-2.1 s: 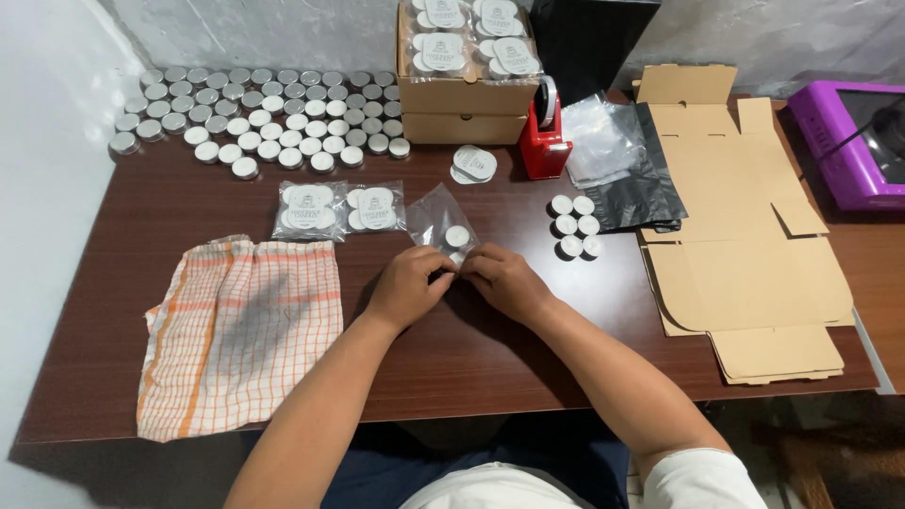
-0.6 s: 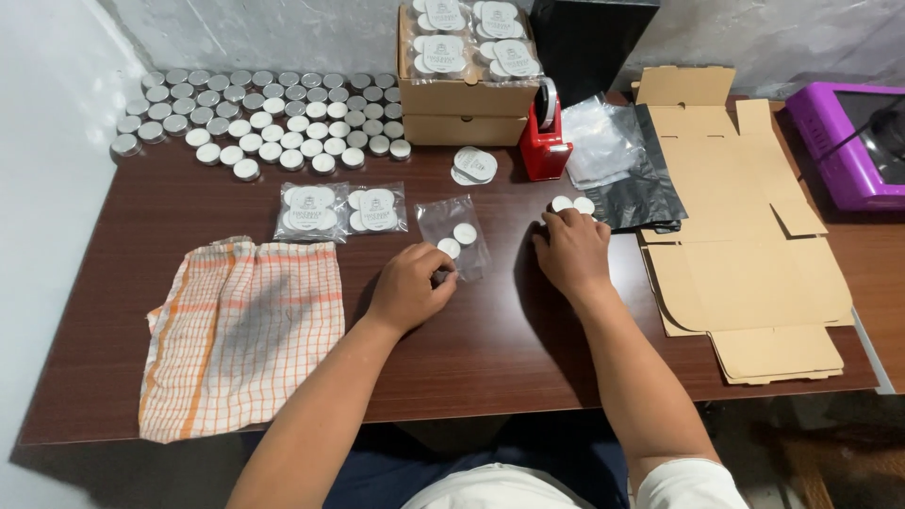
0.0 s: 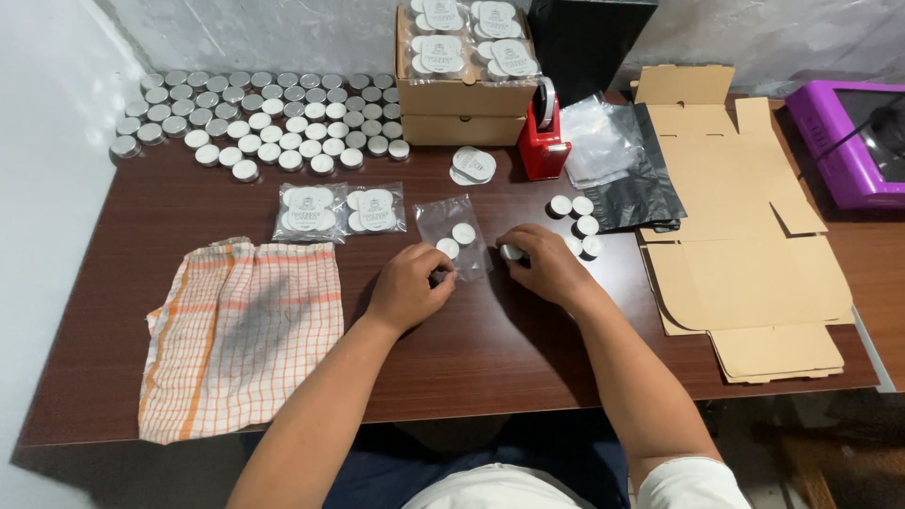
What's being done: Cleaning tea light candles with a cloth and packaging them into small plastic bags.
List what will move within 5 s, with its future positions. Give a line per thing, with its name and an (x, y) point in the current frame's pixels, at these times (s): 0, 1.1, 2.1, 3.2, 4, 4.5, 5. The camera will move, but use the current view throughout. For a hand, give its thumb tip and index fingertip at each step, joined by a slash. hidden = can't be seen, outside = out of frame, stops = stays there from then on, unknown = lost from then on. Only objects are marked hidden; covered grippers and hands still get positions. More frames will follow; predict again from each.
white tea light candle: (447, 247) (447, 247) (447, 247) (443, 243) (436, 237) stops
white tea light candle: (511, 252) (472, 243) (470, 244) (466, 239) (469, 243) (469, 243) (464, 230)
white tea light candle: (573, 245) (573, 245) (538, 252) (460, 259) (452, 251) stops
right hand: (510, 262)/(498, 239) (481, 253)/(488, 254) (535, 267)/(529, 244) (469, 273)/(463, 270) (475, 266)/(478, 247) (469, 284)/(472, 270) (459, 295)/(466, 248)

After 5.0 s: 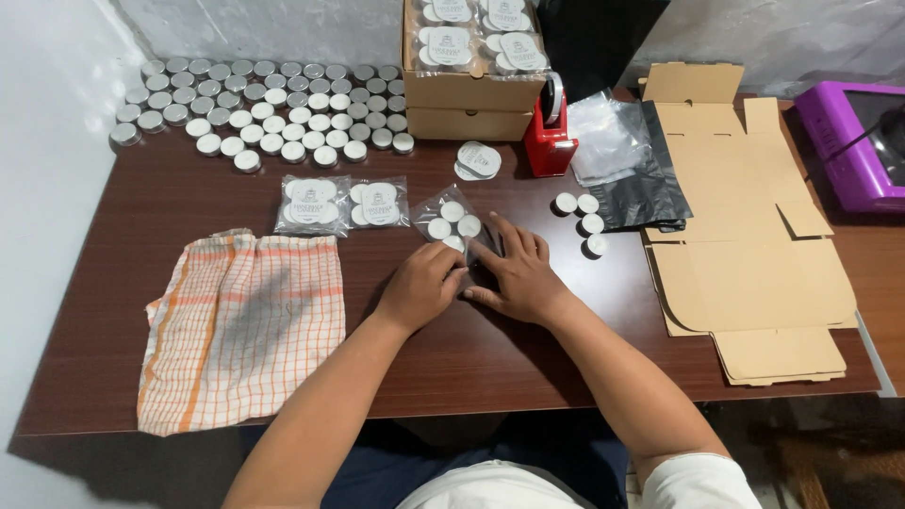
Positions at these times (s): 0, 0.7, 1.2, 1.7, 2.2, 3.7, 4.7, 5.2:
clear plastic bag: (450, 225) (451, 227) (450, 227) (449, 227) (450, 227) (459, 240) stops
white printed paper label: (484, 160) (484, 160) (484, 160) (484, 160) (484, 160) (484, 160) (489, 175) (477, 309)
left hand: (462, 270)/(464, 266) (460, 271)/(461, 268) (462, 273)/(462, 269) (468, 276)/(466, 271) (463, 274)/(463, 269) (451, 287)/(456, 280) (457, 287)/(456, 285) (453, 270)/(450, 270)
right hand: (462, 291)/(469, 245) (467, 296)/(477, 270) (463, 298)/(469, 268) (453, 307)/(457, 262) (455, 302)/(466, 248) (495, 220)/(501, 210) (509, 185)/(505, 175) (474, 303)/(478, 299)

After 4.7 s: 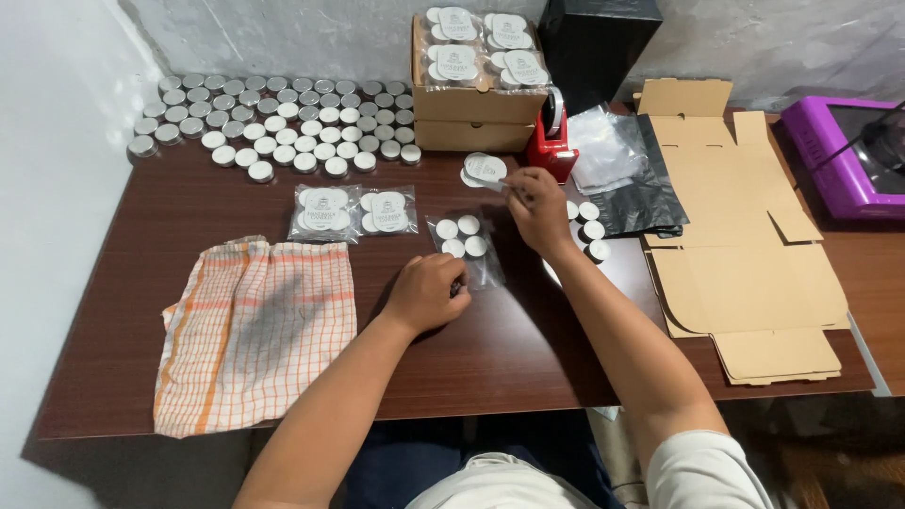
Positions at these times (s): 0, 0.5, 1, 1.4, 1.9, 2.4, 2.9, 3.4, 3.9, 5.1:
white printed paper label: (491, 182) (482, 308) (479, 278) (474, 274) (476, 262) (461, 254) (459, 250) (459, 246) stops
left hand: (461, 290)/(459, 288) (457, 274)/(454, 273) (461, 274)/(457, 274) (460, 271)/(454, 271) (468, 284)/(461, 272) (461, 282)/(457, 269) (453, 276)/(460, 270) (454, 283)/(460, 278) (463, 294)/(469, 290) (453, 264)/(444, 243)
right hand: (509, 193)/(505, 182) (478, 305)/(481, 300) (492, 277)/(476, 266) (489, 278)/(489, 279) (492, 268)/(492, 271) (480, 277)/(486, 263) (470, 281)/(477, 256) (469, 275)/(474, 256) (477, 270)/(473, 258) (487, 259)/(485, 234)

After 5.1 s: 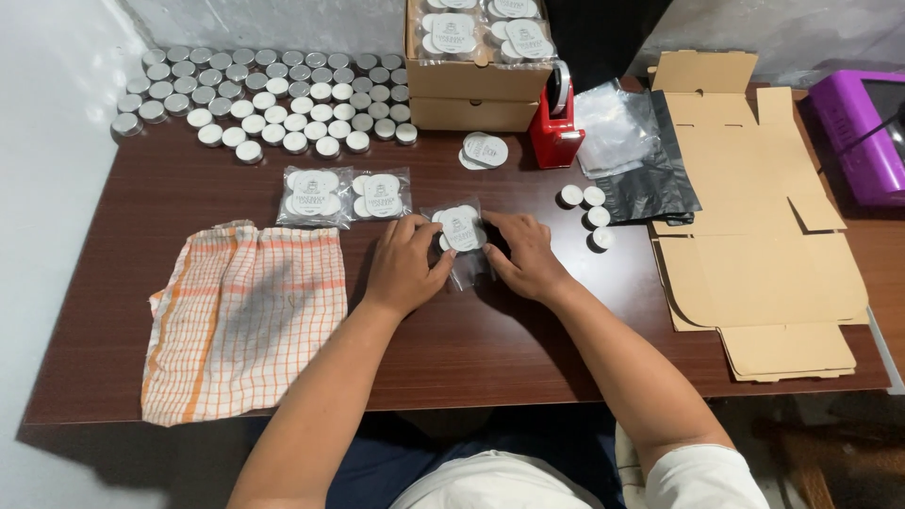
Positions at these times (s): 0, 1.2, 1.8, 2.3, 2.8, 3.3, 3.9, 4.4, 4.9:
clear plastic bag: (458, 242) (456, 233) (456, 230) (456, 231) (456, 235) (456, 234) (464, 269) (472, 261) (463, 258)
left hand: (450, 251)/(441, 229) (464, 265)/(454, 248) (458, 250)/(450, 247) (450, 256)/(451, 250) (431, 285)/(446, 254) (436, 271)/(438, 267) (439, 238)/(441, 235) (465, 248)/(456, 226) (453, 232)/(460, 234)
right hand: (486, 245)/(484, 219) (476, 256)/(480, 233) (480, 259)/(484, 245) (481, 263)/(484, 243) (505, 273)/(482, 247) (493, 261)/(484, 256) (501, 242)/(497, 238) (503, 228)/(501, 222) (486, 239)/(480, 233)

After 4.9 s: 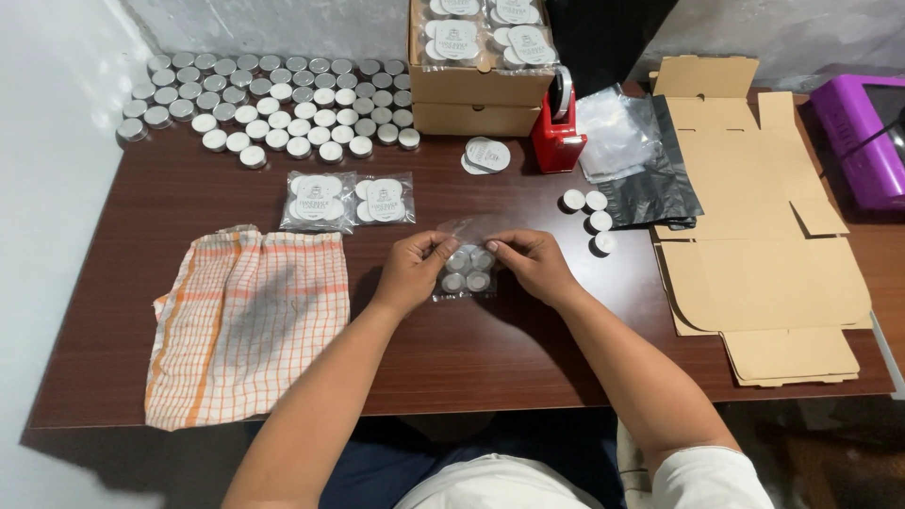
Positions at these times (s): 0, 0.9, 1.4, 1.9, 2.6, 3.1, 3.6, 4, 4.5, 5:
clear plastic bag: (465, 263) (467, 271) (465, 278) (463, 281) (467, 286) (469, 287) (474, 285) (477, 276) stops
left hand: (455, 237)/(461, 239) (445, 253)/(447, 244) (435, 264)/(439, 258) (444, 279)/(458, 246) (459, 317)/(459, 276) (461, 312)/(457, 283) (465, 308)/(463, 291) (470, 301)/(463, 287) (473, 299)/(470, 282) (475, 299)/(470, 284)
right hand: (487, 244)/(482, 238) (496, 249)/(492, 240) (497, 257)/(494, 246) (488, 266)/(484, 261) (490, 280)/(489, 275) (489, 288)/(487, 285) (487, 290)/(486, 287) (490, 284)/(490, 279) (592, 115)/(600, 111) (571, 120)/(571, 129)

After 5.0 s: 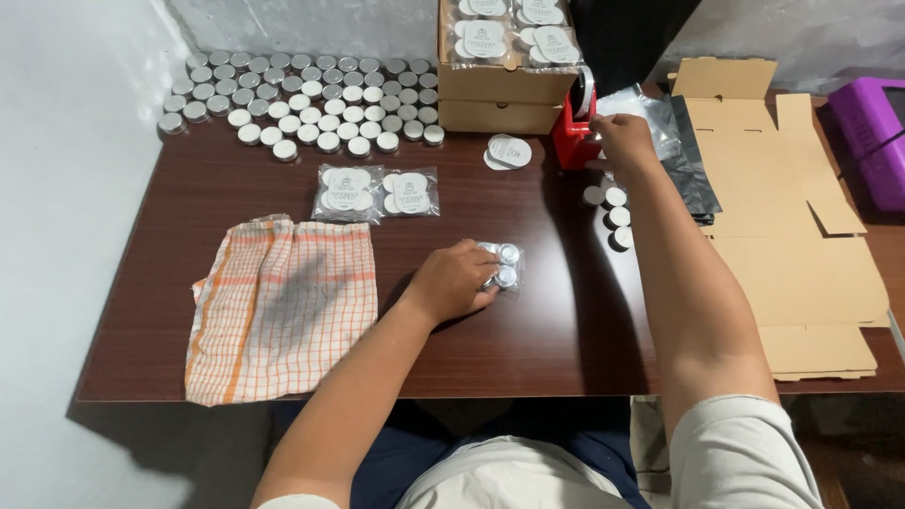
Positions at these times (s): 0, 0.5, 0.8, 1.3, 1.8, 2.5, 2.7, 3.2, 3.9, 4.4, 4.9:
clear plastic bag: (501, 266) (502, 266) (503, 265) (505, 265) (501, 258) (501, 256) (501, 255) (502, 259) (503, 281) (483, 244) (482, 246)
piece of clear tape: hidden (593, 136) (595, 137) (596, 148) (530, 218) (502, 246) (500, 249) hidden hidden hidden hidden
left hand: (496, 290)/(491, 275) (497, 289)/(491, 277) (499, 288)/(494, 274) (499, 289)/(494, 275) (500, 281)/(495, 266) (490, 285)/(481, 274) (495, 284)/(485, 272) (498, 281)/(482, 275) (469, 246)/(460, 250) (477, 234)/(484, 232) (461, 227)/(474, 222)
right hand: (591, 118)/(591, 127) (598, 143)/(596, 141) (595, 147)/(594, 145) (600, 158)/(597, 162) (531, 216)/(533, 224) (497, 257)/(509, 242) (498, 257)/(509, 243) (527, 295)/(534, 265) (505, 291)/(503, 263) (487, 281)/(487, 250) (498, 238)/(491, 232)

